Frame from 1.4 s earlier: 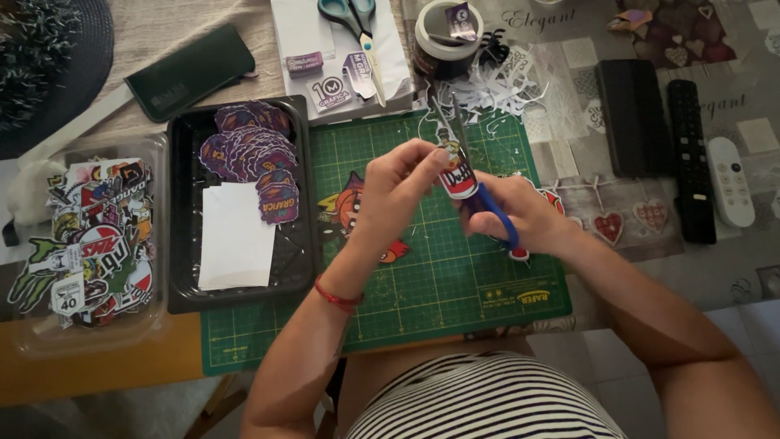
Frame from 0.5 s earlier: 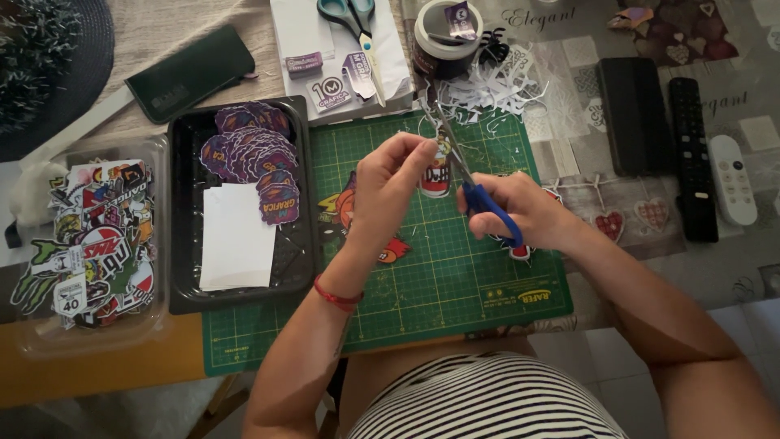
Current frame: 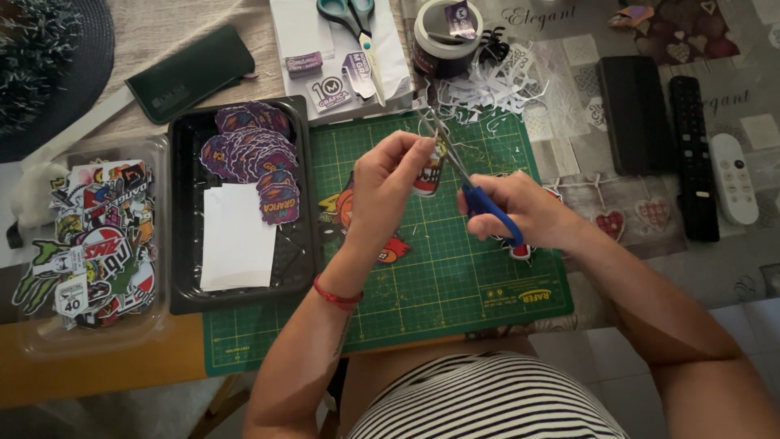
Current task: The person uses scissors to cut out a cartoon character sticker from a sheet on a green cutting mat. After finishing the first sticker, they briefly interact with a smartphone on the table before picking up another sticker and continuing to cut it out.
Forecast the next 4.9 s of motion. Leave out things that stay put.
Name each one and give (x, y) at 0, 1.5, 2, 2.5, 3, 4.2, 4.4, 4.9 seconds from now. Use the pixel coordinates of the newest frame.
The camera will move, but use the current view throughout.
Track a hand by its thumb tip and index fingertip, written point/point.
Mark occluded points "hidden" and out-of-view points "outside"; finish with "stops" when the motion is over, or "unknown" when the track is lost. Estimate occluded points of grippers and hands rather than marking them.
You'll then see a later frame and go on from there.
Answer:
Duff can cartoon sticker: (429, 171) (452, 185) (474, 184) (470, 183) (476, 185) (469, 182) (462, 182) (432, 182)
left hand: (433, 142)/(439, 153) (452, 160)/(456, 171) (470, 166)/(475, 186) (450, 154)/(452, 159) (452, 159)/(450, 161) (446, 156)/(446, 156) (443, 153)/(445, 153) (441, 147)/(442, 149)
right hand: (460, 227)/(470, 222) (465, 229)/(463, 221) (480, 223)/(457, 208) (474, 227)/(460, 218) (472, 227)/(458, 219) (467, 222)/(470, 222) (469, 226)/(472, 224) (462, 227)/(474, 225)

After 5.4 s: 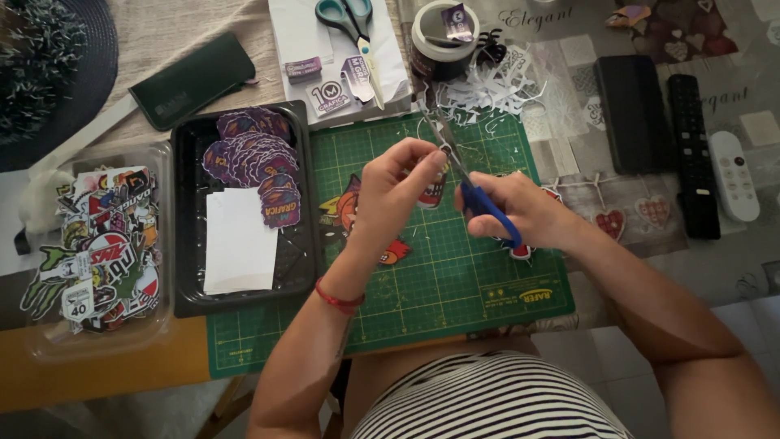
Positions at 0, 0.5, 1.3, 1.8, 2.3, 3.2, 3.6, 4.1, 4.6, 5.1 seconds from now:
blue-handled scissors: (469, 184) (470, 185) (475, 178) (474, 178) (482, 170) (472, 181) (470, 182) stops
Duff can cartoon sticker: (433, 185) (433, 187) (415, 149) (421, 155) (430, 149) (414, 146) (414, 144) (414, 144) (416, 135) (415, 134)
left hand: (447, 160)/(449, 164) (448, 162)/(448, 165) (441, 153)/(438, 151) (445, 164)/(444, 162) (458, 183)/(443, 124) (440, 153)/(443, 165) (442, 154)/(439, 171) (444, 154)/(438, 175) (442, 152)/(439, 167) (441, 153)/(438, 168)
right hand: (460, 230)/(470, 221) (461, 229)/(471, 219) (465, 220)/(481, 218) (463, 218)/(474, 217) (469, 210)/(478, 212) (460, 223)/(461, 213) (460, 225)/(460, 216) (460, 228)/(459, 218) stops

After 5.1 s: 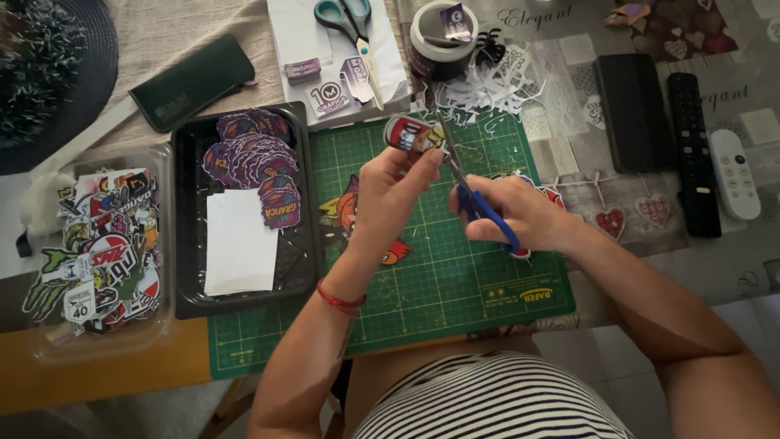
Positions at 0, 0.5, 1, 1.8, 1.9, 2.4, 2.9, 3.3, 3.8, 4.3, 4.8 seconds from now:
Duff can cartoon sticker: (414, 134) (417, 144) (419, 127) (417, 120) (421, 122) (430, 121) (436, 118) (435, 116) (446, 119) stops

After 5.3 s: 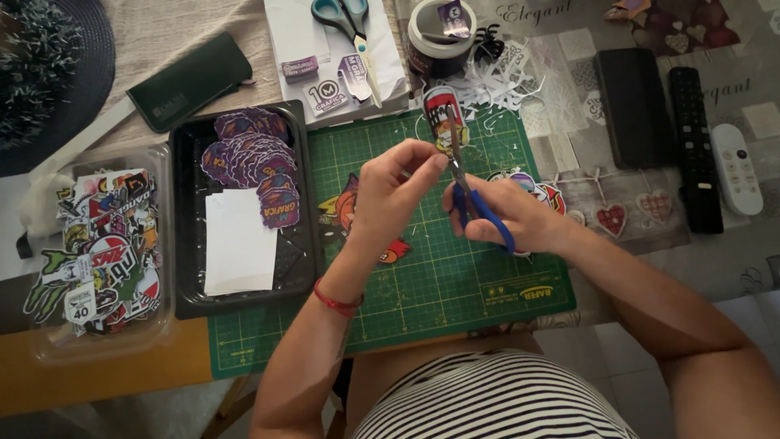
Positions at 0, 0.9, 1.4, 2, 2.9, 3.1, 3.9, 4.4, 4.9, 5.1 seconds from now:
Duff can cartoon sticker: (446, 119) (438, 128) (438, 128) (441, 127) (448, 130) (447, 130) (435, 148) (432, 148) (439, 156) (441, 160)
left hand: (444, 160)/(446, 162) (439, 154)/(440, 162) (442, 155)/(443, 164) (437, 154)/(440, 162) (438, 154)/(439, 161) (439, 155)/(438, 162) (463, 172)/(458, 180) (446, 159)/(447, 183) (464, 166)/(465, 191) (457, 167)/(456, 193)
right hand: (460, 231)/(444, 215) (465, 235)/(454, 219) (471, 239)/(451, 216) (469, 238)/(458, 222) (468, 241)/(460, 225) (467, 238)/(458, 222) (487, 234)/(448, 210) (482, 238)/(451, 214) (477, 241)/(466, 221) (479, 236)/(468, 221)

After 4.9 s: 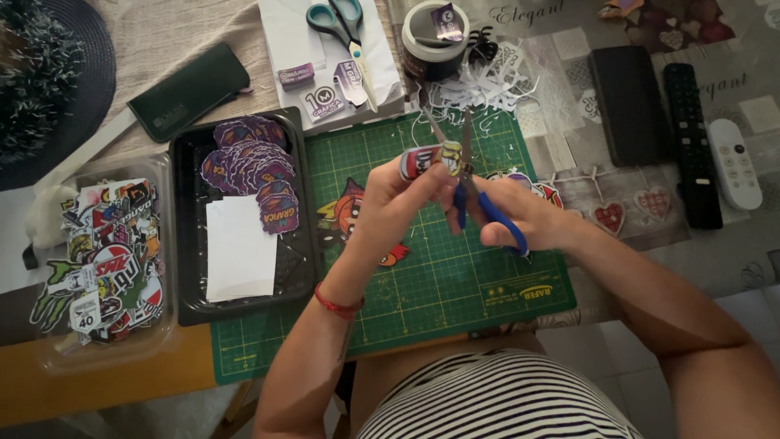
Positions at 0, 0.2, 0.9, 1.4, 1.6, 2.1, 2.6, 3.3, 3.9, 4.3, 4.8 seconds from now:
Duff can cartoon sticker: (431, 160) (434, 163) (430, 163) (432, 165) (434, 167) (436, 167) (432, 162) (426, 156) (416, 142) (411, 139) (423, 146)
left hand: (456, 168)/(458, 193) (450, 170)/(450, 195) (455, 169)/(449, 197) (458, 172)/(454, 197) (467, 175)/(463, 203) (466, 177)/(459, 208) (455, 170)/(446, 197) (441, 161)/(437, 185) (424, 149)/(426, 168) (416, 147)/(424, 164) (427, 153)/(430, 170)
right hand: (472, 242)/(462, 223) (474, 238)/(463, 223) (474, 238)/(461, 219) (468, 235)/(465, 223) (466, 236)/(463, 223) (466, 236)/(455, 216) (471, 230)/(462, 216) (468, 224)/(467, 211) (463, 228)/(470, 218) stops

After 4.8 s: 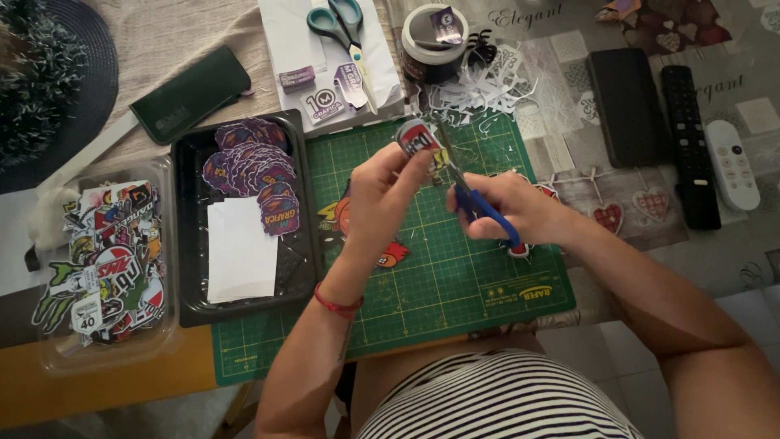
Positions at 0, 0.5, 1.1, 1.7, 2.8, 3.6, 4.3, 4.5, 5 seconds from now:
Duff can cartoon sticker: (423, 148) (424, 149) (429, 152) (424, 143) (434, 148) (440, 153) stops
left hand: (427, 154)/(429, 171) (429, 158)/(428, 180) (437, 163)/(435, 181) (424, 154)/(428, 169) (426, 153)/(427, 166) (439, 164)/(440, 177) stops

